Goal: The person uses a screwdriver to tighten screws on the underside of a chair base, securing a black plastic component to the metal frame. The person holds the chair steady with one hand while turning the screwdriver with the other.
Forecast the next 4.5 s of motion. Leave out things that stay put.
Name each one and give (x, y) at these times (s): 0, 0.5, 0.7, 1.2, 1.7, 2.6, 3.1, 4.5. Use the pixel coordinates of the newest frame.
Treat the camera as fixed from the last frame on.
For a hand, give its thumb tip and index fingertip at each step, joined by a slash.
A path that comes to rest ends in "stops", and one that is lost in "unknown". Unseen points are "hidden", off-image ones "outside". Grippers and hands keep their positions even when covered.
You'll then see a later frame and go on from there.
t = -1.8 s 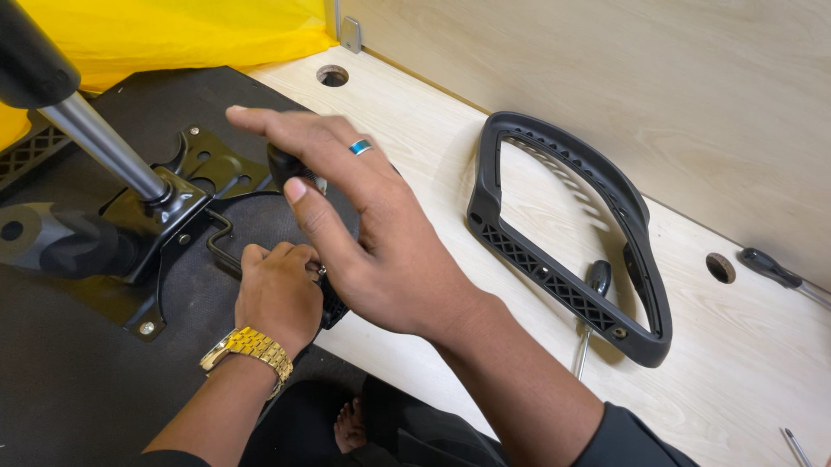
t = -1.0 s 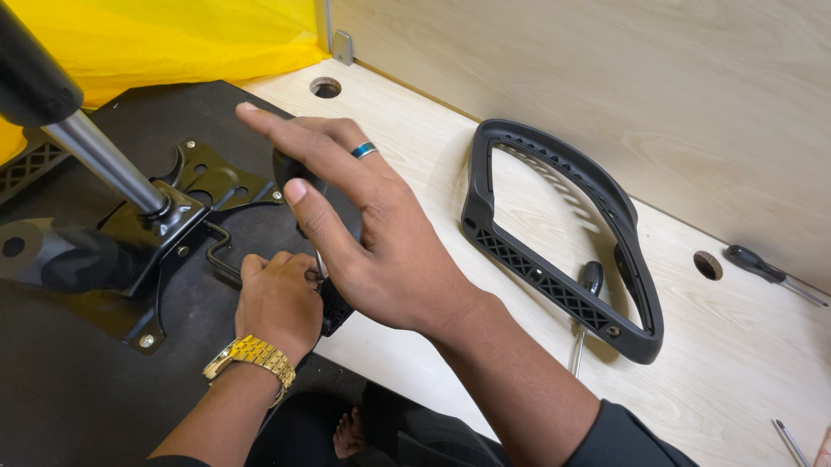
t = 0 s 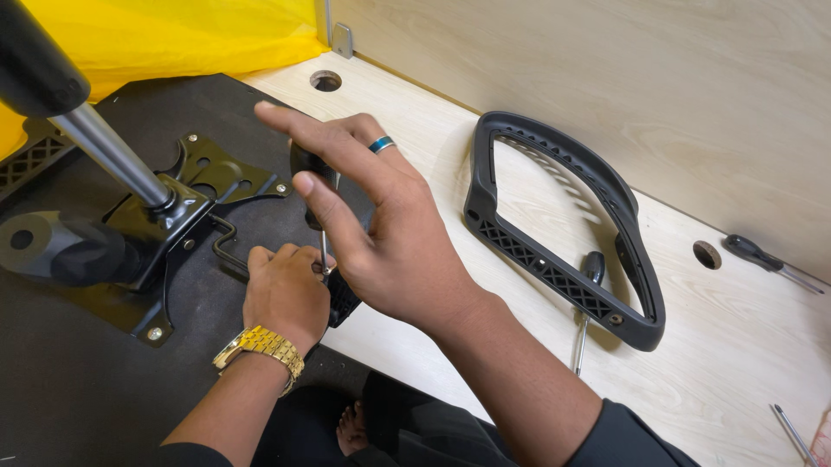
large black-handled screwdriver: (313, 179) (313, 184) (295, 189) (314, 184) (314, 187) (311, 183) (318, 187) (328, 190)
left hand: (313, 275)/(328, 265) (315, 274)/(323, 267) (332, 276)/(329, 282) (319, 267)/(321, 273) (319, 269)/(321, 275) (313, 277)/(323, 262) stops
right hand: (312, 194)/(280, 125) (283, 202)/(267, 146) (273, 212)/(248, 160) (303, 200)/(275, 135) (287, 186)/(264, 134) (296, 202)/(266, 146) (292, 192)/(259, 120) (308, 199)/(295, 135)

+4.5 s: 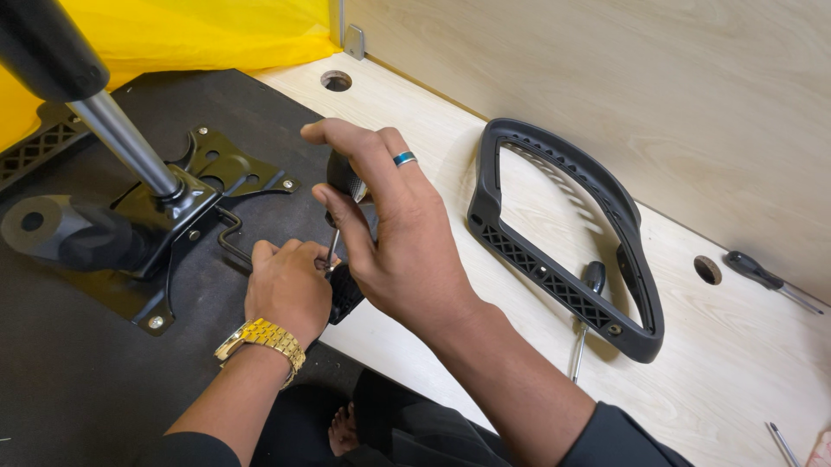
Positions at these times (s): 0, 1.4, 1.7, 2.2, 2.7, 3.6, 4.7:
large black-handled screwdriver: (341, 185) (311, 179) (316, 181) (310, 175) (318, 173) (325, 168) (331, 170)
right hand: (321, 194)/(313, 130) (310, 208)/(277, 119) (293, 196)/(275, 133) (318, 203)/(281, 104) (295, 186)/(279, 123) (320, 192)/(306, 117) (304, 184)/(313, 117)

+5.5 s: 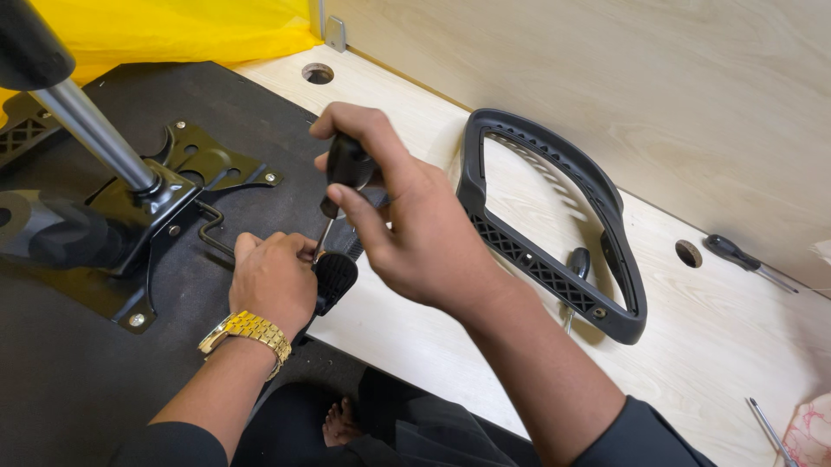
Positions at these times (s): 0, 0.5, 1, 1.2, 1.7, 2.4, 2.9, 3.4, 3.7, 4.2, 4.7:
large black-handled screwdriver: (343, 174) (302, 173) (316, 159) (346, 162) (381, 195) (411, 191) (426, 208) (438, 228) (445, 227) (420, 228) (364, 242)
black chair seat with metal base: (152, 231) (152, 231) (152, 231) (152, 231) (152, 231) (163, 230) (165, 244) (159, 254) (167, 250) (159, 252) (156, 249)
small silver screw: (314, 259) (315, 259) (315, 258) (313, 259) hidden hidden hidden hidden hidden (321, 236) (321, 236)
left hand: (302, 260)/(316, 257) (303, 254)/(312, 258) (303, 255)/(314, 254) (302, 258)/(318, 251) (320, 250)/(315, 239) (354, 294)/(324, 257) (358, 281)/(324, 248) (359, 256)/(329, 224) (369, 242)/(329, 210) (302, 294)/(286, 256) (292, 319)/(284, 303)
right hand: (338, 196)/(326, 129) (283, 200)/(276, 125) (290, 179)/(296, 104) (327, 171)/(337, 112) (358, 200)/(381, 141) (387, 183)/(423, 141) (405, 195)/(441, 160) (418, 206)/(460, 173) (423, 210)/(462, 166) (401, 213)/(434, 170) (346, 246)/(371, 191)

